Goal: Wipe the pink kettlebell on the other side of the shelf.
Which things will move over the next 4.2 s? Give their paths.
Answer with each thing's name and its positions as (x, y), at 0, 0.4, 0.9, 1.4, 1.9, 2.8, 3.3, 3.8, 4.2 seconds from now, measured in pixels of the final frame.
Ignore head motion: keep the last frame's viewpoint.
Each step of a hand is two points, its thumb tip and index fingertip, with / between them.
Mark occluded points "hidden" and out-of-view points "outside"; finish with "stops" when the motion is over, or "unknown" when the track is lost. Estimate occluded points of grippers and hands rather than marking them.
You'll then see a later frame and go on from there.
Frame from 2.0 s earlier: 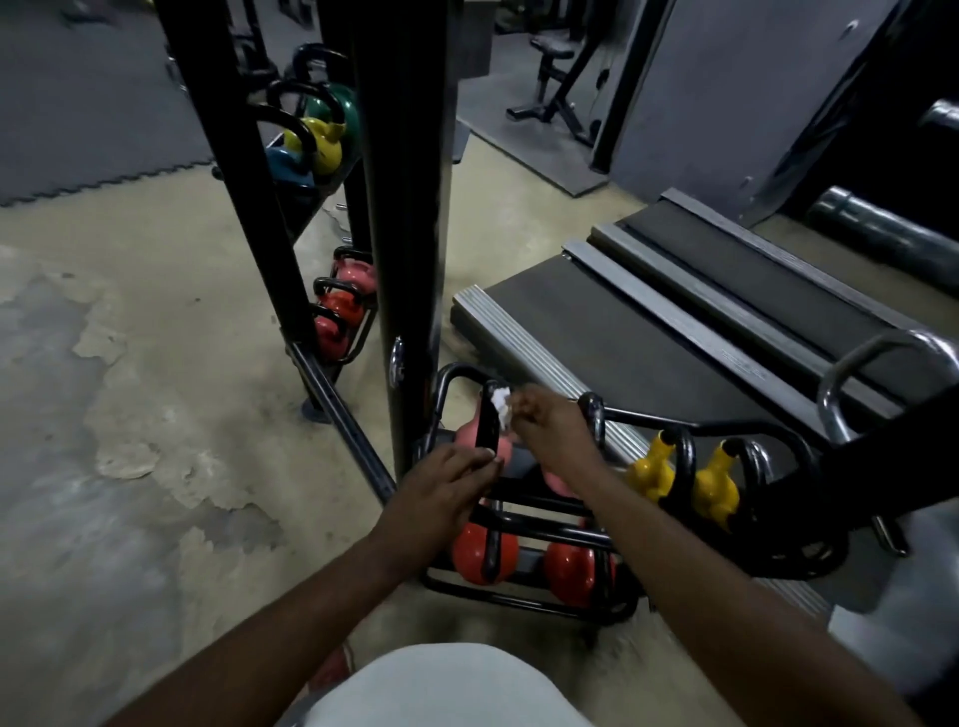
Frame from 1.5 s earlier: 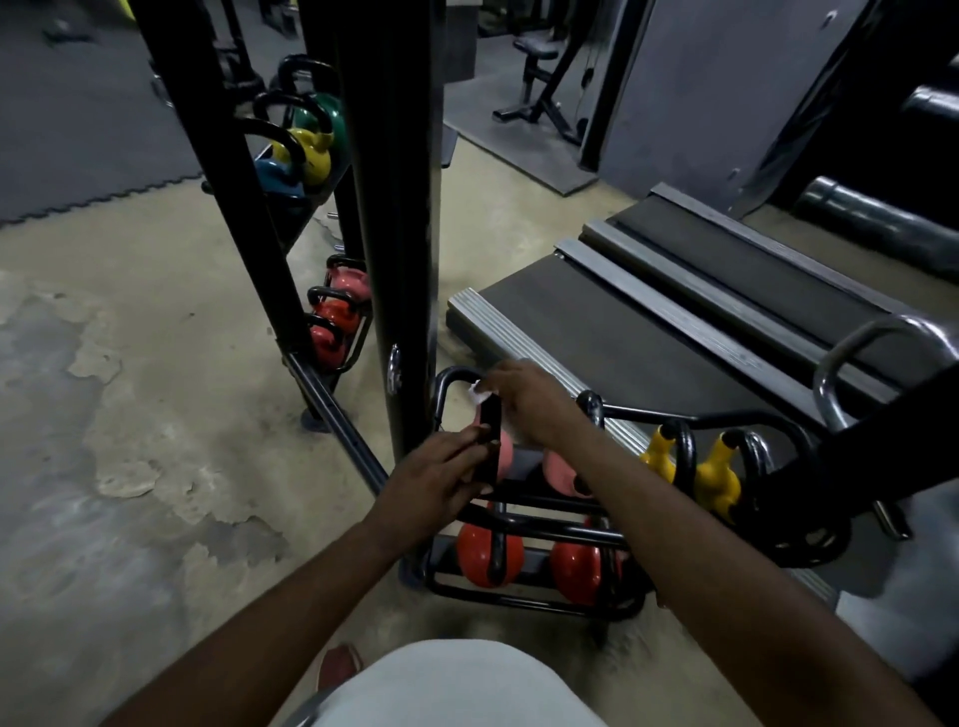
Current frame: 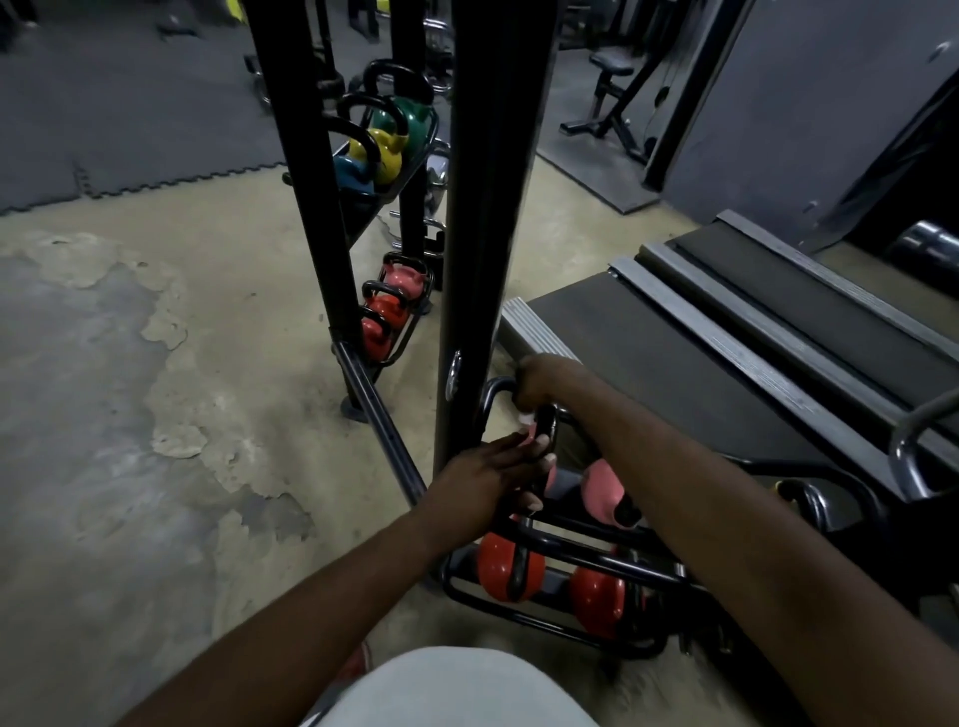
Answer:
crumpled white wipe: hidden (532, 400) (522, 422) (533, 428) (518, 434) (538, 452) (542, 459) (545, 467) (548, 472)
left hand: (535, 495)/(549, 456) (534, 486)/(552, 452) (526, 486)/(538, 444) (524, 492)/(535, 467) (526, 493)/(537, 469) (555, 420)/(551, 406) (553, 396)/(547, 393) (565, 422)/(538, 413) (566, 407)/(535, 392)
right hand: (525, 398)/(526, 392) (538, 396)/(544, 405) (541, 428)/(521, 428) (545, 425)/(535, 431) (539, 440)/(520, 433) (537, 456)/(540, 448) (500, 459)/(513, 455) (508, 471)/(514, 469) (553, 472)/(556, 473)

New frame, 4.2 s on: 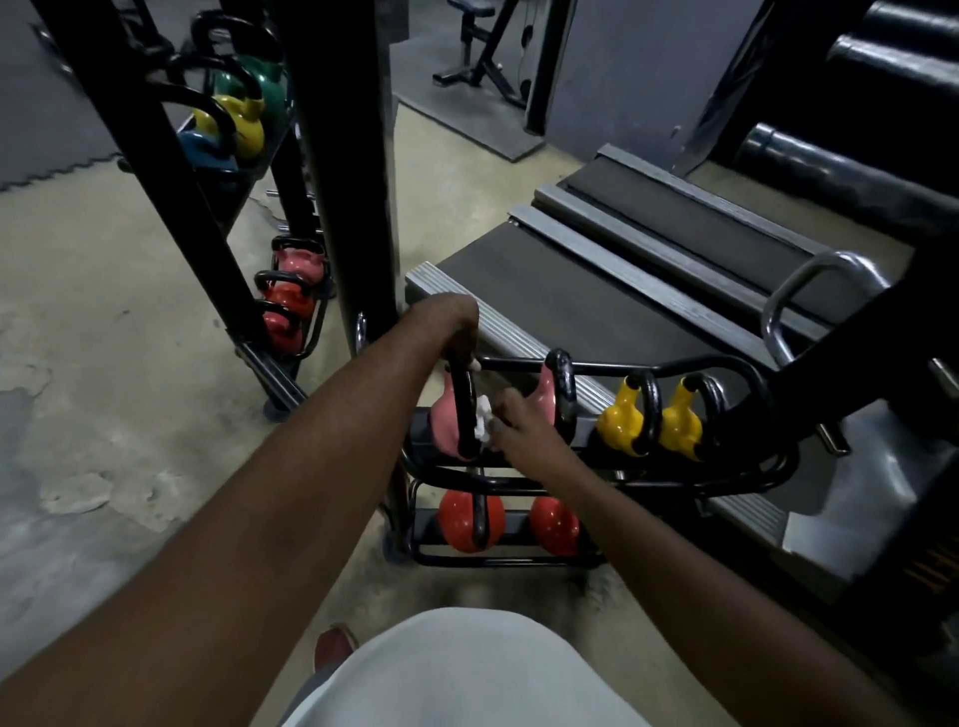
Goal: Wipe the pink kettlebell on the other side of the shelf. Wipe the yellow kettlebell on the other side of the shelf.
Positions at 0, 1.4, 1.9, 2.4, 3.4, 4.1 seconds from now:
crumpled white wipe: (482, 418) (479, 429) (473, 453) (597, 389) (560, 414) (584, 426)
right hand: (487, 417)/(490, 418) (474, 431)/(455, 405) (475, 449)/(477, 444) (614, 401)/(600, 381) (557, 427)/(559, 427) (588, 420)/(591, 417)

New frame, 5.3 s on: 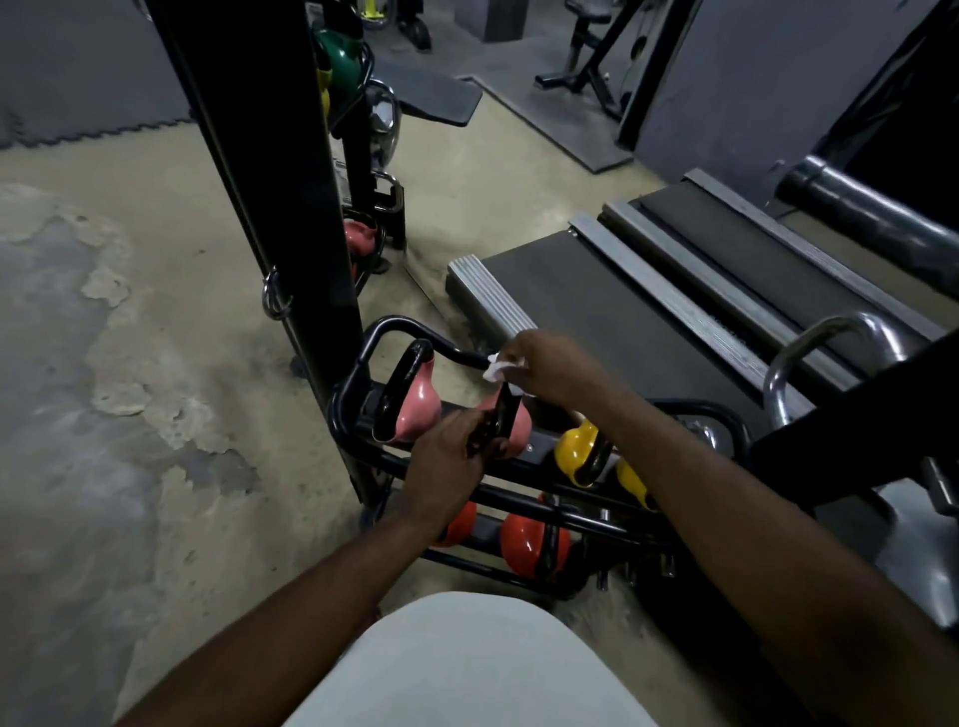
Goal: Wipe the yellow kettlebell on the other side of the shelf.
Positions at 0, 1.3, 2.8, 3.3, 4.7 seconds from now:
crumpled white wipe: (502, 370) (503, 372) (537, 371) (526, 355) (533, 375)
left hand: (494, 443)/(497, 422) (496, 445)/(507, 400) stops
right hand: (494, 371)/(504, 367) (531, 374)/(508, 360) (533, 393)/(529, 389) (528, 360)/(520, 351) (528, 380)/(528, 368)

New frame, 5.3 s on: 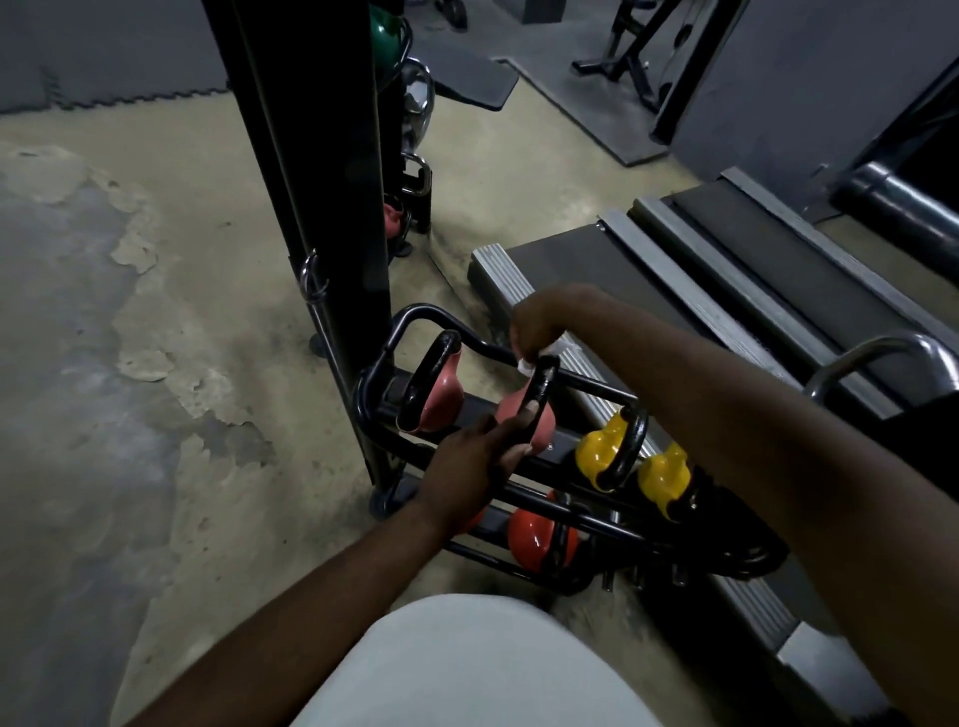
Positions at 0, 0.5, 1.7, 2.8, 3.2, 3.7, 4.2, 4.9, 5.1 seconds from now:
crumpled white wipe: (529, 363) (532, 370) (558, 382) (547, 362) (556, 394) (556, 402) (540, 441) hidden hidden
left hand: (526, 445)/(533, 401) (524, 447)/(532, 402) (519, 449)/(530, 401) (523, 449)/(541, 399) (526, 387)/(531, 360) (558, 369)/(567, 358) (561, 365)/(567, 358) (563, 372)/(564, 363) (551, 367)/(552, 360)
right hand: (523, 373)/(538, 365) (515, 385)/(526, 383) (555, 388)/(554, 382) (551, 360)/(546, 356) (559, 396)/(551, 387) (555, 402)/(550, 397) (543, 429)/(536, 428) (506, 445)/(516, 427) (502, 415)/(517, 403)

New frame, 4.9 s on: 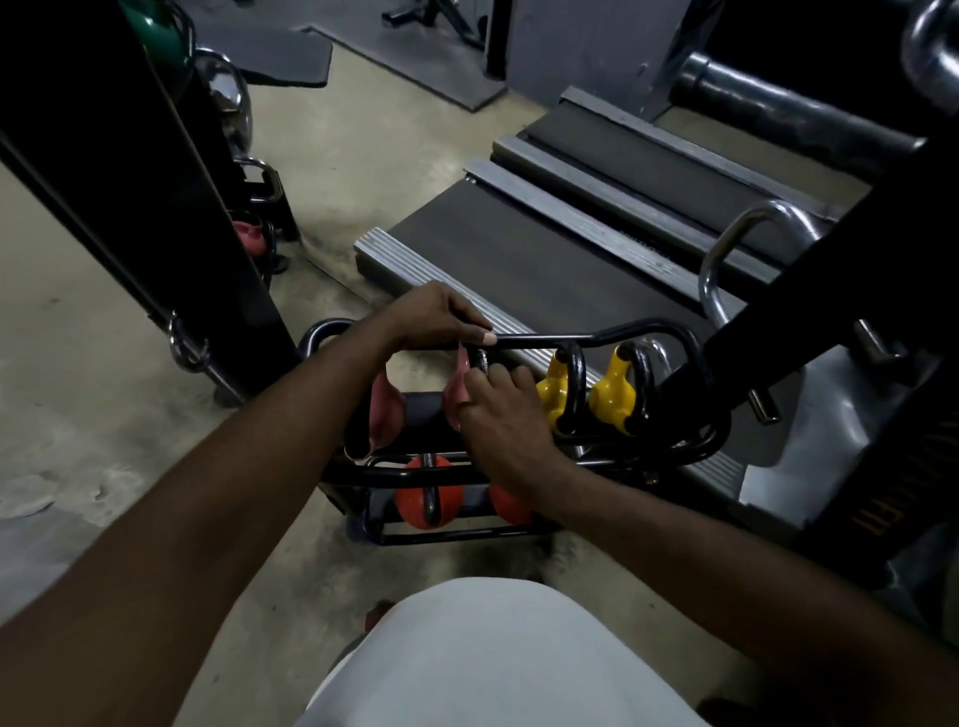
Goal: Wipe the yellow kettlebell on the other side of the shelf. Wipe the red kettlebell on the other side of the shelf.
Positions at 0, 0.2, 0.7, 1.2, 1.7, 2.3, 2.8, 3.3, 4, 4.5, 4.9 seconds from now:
crumpled white wipe: hidden hidden hidden (500, 389) (533, 426) (572, 409) (570, 412) (591, 416) (587, 352) (589, 354) (579, 411)
left hand: (494, 340)/(491, 331) (481, 339)/(479, 332) (487, 340)/(479, 334) (489, 341)/(484, 336) (488, 347)/(489, 333) (590, 365)/(588, 356) (588, 369)/(583, 355) (587, 369)/(583, 355) (581, 349)/(577, 349) (587, 353)/(578, 353) (588, 353)/(574, 355)
right hand: (466, 431)/(469, 410) (451, 404)/(461, 386) (456, 399)/(463, 383) (506, 398)/(500, 385) (535, 437)/(530, 422) (567, 427)/(567, 408) (571, 424)/(570, 415) (589, 425)/(587, 424) (558, 394)/(561, 395) (562, 401)/(567, 410) (584, 435)/(578, 420)

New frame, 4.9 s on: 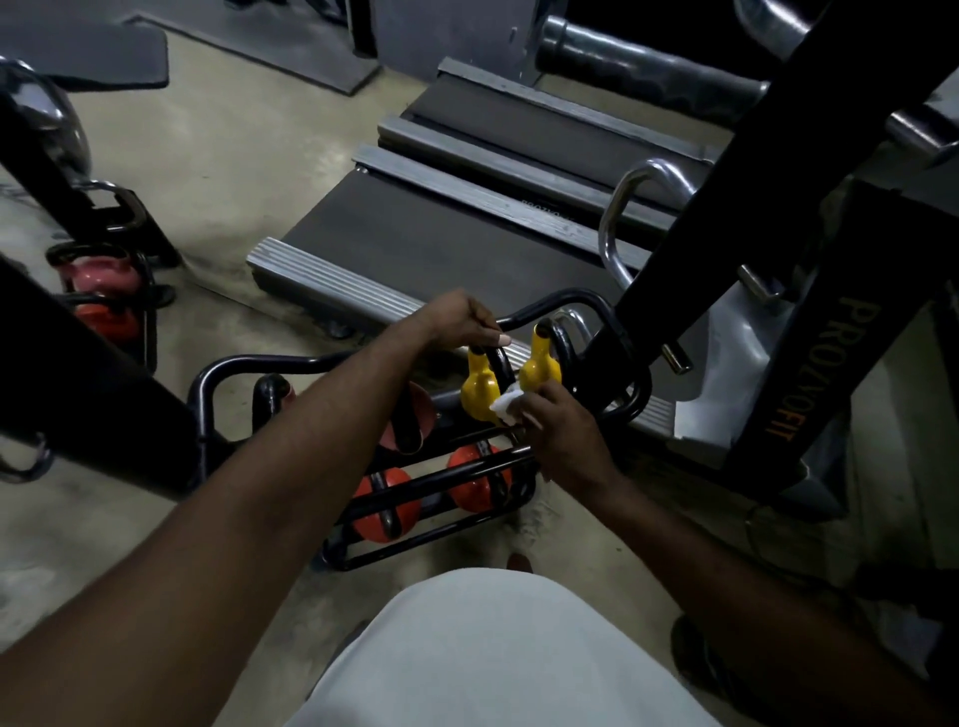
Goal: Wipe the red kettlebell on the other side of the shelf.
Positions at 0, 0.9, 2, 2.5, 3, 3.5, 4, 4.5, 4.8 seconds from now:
crumpled white wipe: (508, 402) (512, 369) (491, 356) (478, 351) (485, 333) (495, 346) (499, 344) (513, 360) (509, 340)
left hand: (506, 340)/(494, 344) (505, 338)/(497, 330) (527, 409)/(503, 384) (529, 405)/(502, 390) (519, 411)/(506, 376) (514, 416)/(518, 369) (517, 420)/(514, 376) (489, 339)/(489, 311) (500, 333)/(495, 331)
right hand: (518, 425)/(509, 411) (516, 368)/(506, 370) (487, 349)/(494, 342) (474, 340)/(467, 322) (494, 346)/(496, 339) (490, 349)/(493, 357) (504, 355)/(500, 353) (512, 364)/(494, 360) (501, 341)/(495, 341)

